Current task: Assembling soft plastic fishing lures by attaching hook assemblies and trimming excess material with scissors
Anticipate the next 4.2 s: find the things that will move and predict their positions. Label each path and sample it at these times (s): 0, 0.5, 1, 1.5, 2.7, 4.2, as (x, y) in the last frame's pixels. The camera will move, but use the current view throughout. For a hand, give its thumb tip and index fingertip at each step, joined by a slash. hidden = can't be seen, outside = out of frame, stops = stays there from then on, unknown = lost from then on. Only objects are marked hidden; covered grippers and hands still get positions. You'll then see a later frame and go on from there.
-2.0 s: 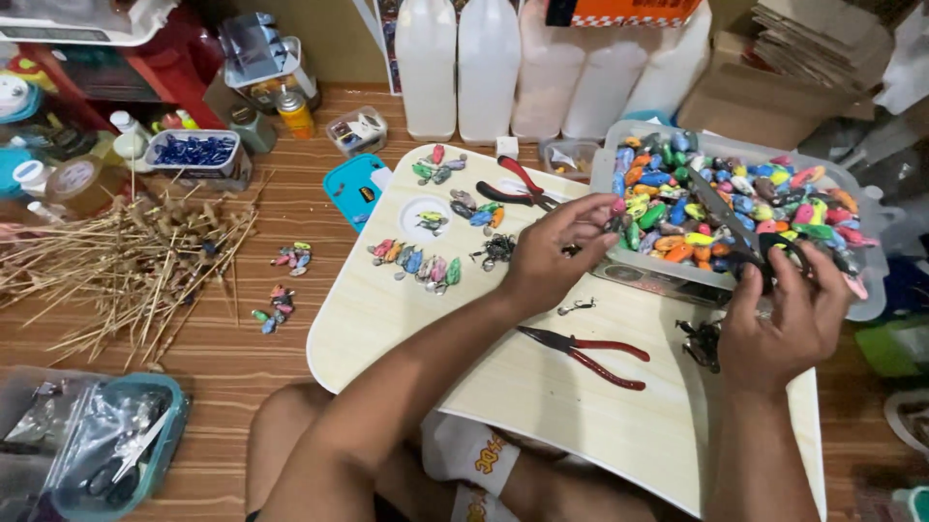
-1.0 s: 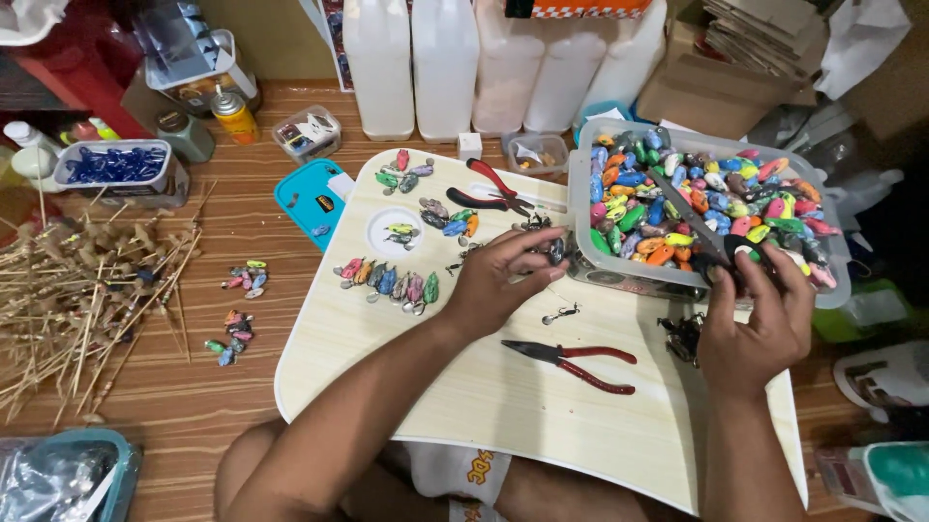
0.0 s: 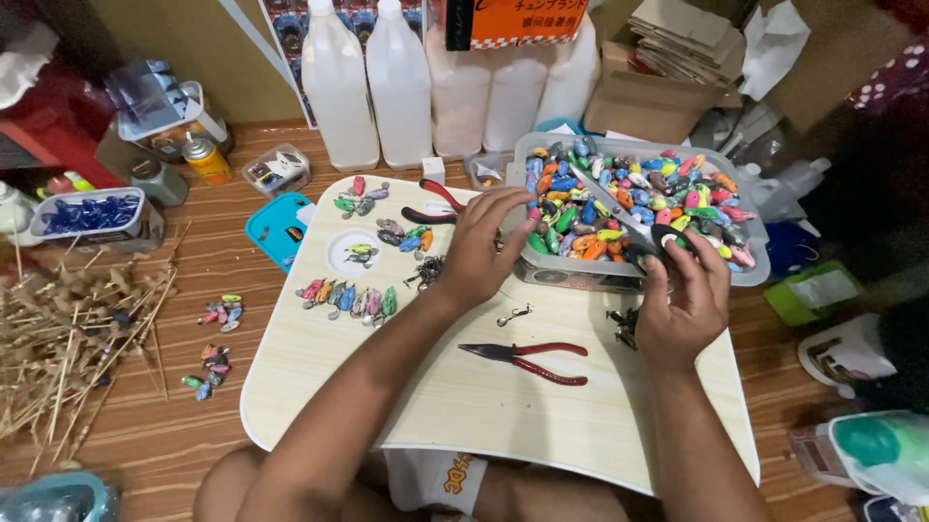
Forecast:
black-handled scissors: (636, 231) (563, 268) (570, 270) (523, 318) (525, 311) (525, 311)
metal hook assembly: (512, 315) (512, 315) (520, 316) (471, 236) (561, 313) hidden
left hand: (532, 224)/(534, 196) (487, 284)/(485, 283) (508, 316)/(508, 316) (460, 234)/(468, 235) (551, 332)/(545, 328) (610, 231)/(616, 221)
right hand: (656, 258)/(674, 244) (592, 290)/(603, 283) (601, 295)/(612, 281) (556, 326)/(556, 315) (567, 316)/(555, 321) (703, 261)/(690, 252)

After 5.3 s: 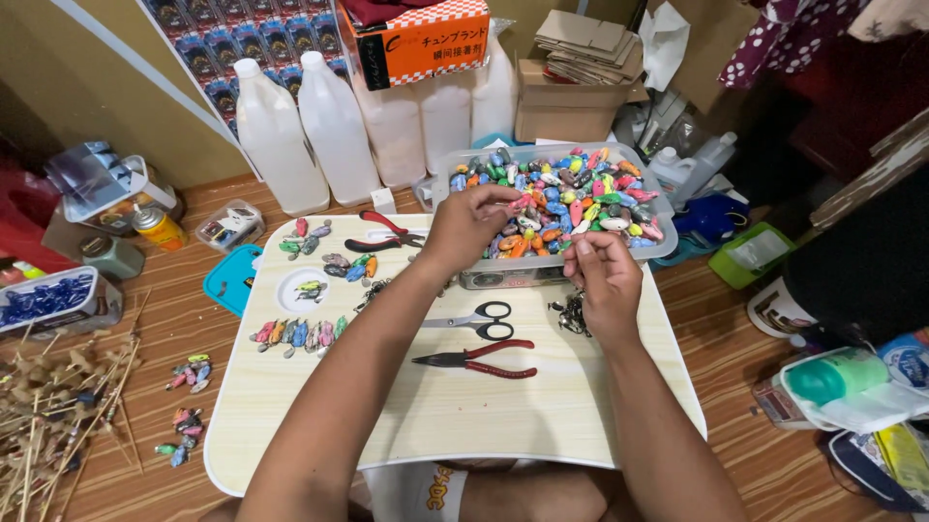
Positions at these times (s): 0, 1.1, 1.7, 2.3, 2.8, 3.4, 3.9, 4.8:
black-handled scissors: (467, 320) (467, 320) (460, 326) (467, 319) (457, 319) (462, 324) (494, 292) (525, 322)
pink-red soft lure: (520, 203) (418, 294) (387, 277) (384, 268) (383, 267) (385, 268) (382, 276) (457, 316)
left hand: (503, 218)/(516, 193) (421, 306)/(420, 278) (401, 282)/(397, 266) (372, 269)/(382, 247) (367, 271)/(381, 246) (374, 274)/(382, 254) (373, 273)/(379, 258) (449, 321)/(457, 308)
right hand: (583, 244)/(573, 238) (502, 310)/(497, 299) (494, 338)/(489, 319) (495, 329)/(495, 313) (468, 356)/(472, 374) (481, 352)/(487, 373) (516, 327)/(505, 348) (469, 318)/(497, 293)

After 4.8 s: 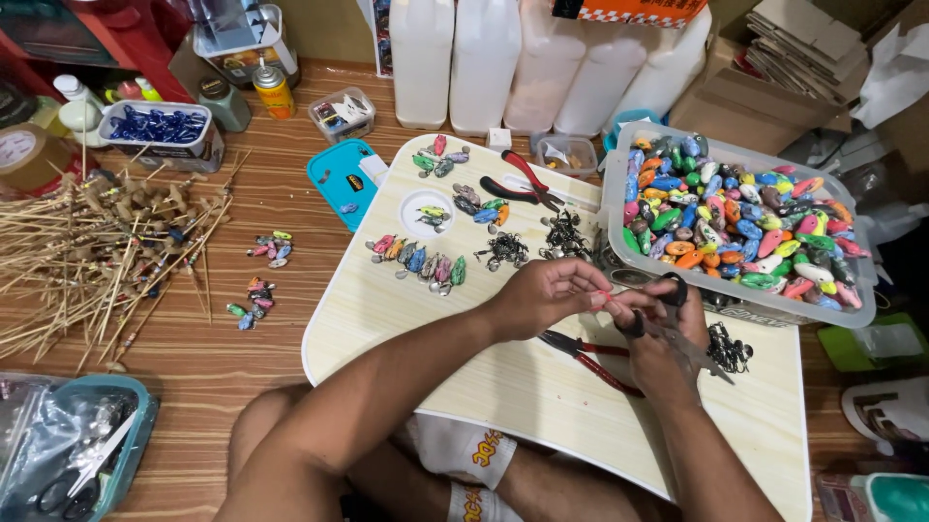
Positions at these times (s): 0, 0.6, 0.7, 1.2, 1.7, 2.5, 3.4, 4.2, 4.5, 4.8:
black-handled scissors: (671, 331) (622, 315) (606, 300) (592, 301) (585, 304) (584, 303) (591, 304) (595, 302) (606, 283) (600, 284)
pink-red soft lure: (601, 297) (563, 224) (562, 222) (561, 220) (560, 220) (560, 225) (545, 212) (549, 223) (556, 233) (565, 247)
left hand: (596, 301)/(605, 289) (552, 220)/(566, 196) (549, 215)/(566, 194) (548, 217)/(566, 196) (550, 224)/(563, 186) (547, 221)/(561, 204) (532, 205)/(549, 185) (540, 217)/(557, 197) (545, 224)/(561, 210) (558, 242)/(567, 224)
right hand: (612, 303)/(652, 290) (596, 345)/(590, 340) (589, 347)/(586, 344) (608, 346)/(592, 365) (594, 352)/(586, 368) (587, 352)/(590, 368) (609, 357)/(596, 370) (609, 358)/(594, 366) (602, 330)/(626, 327) (597, 329)/(628, 323)

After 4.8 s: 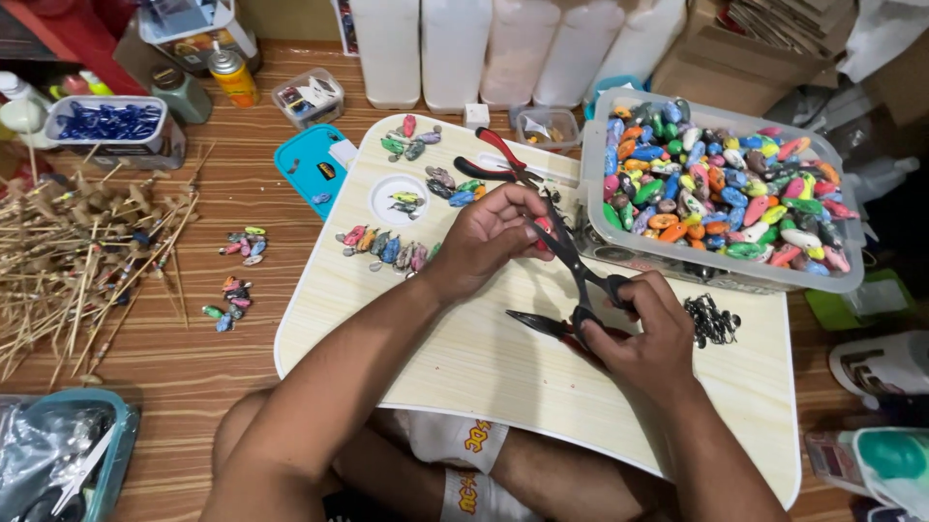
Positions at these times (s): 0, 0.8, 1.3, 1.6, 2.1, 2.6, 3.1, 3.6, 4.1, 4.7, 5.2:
black-handled scissors: (578, 270) (576, 266) (572, 269) (573, 270) (576, 270) (584, 269) (613, 260) (570, 306) (542, 332) (538, 335) (551, 342)
pink-red soft lure: (541, 232) (547, 244) (546, 253) (546, 252) (546, 247) (549, 239) (541, 220) (532, 208) (531, 218) (535, 221) (549, 278)
left hand: (534, 227)/(543, 208) (542, 236)/(544, 218) (543, 237)/(546, 219) (544, 235)/(546, 219) (543, 234)/(545, 219) (545, 229)/(545, 213) (552, 235)/(550, 200) (543, 219)/(535, 186) (541, 228)/(534, 189) (546, 232)/(542, 197) (547, 278)/(558, 279)
right hand: (579, 315)/(611, 307) (581, 310)/(609, 303) (576, 311)/(605, 309) (577, 314)/(604, 317) (579, 318)/(609, 324) (587, 314)/(612, 325) (613, 304)/(631, 309) (604, 343)/(612, 323) (588, 358)/(585, 330) (584, 364)/(582, 336) (669, 324)/(662, 309)

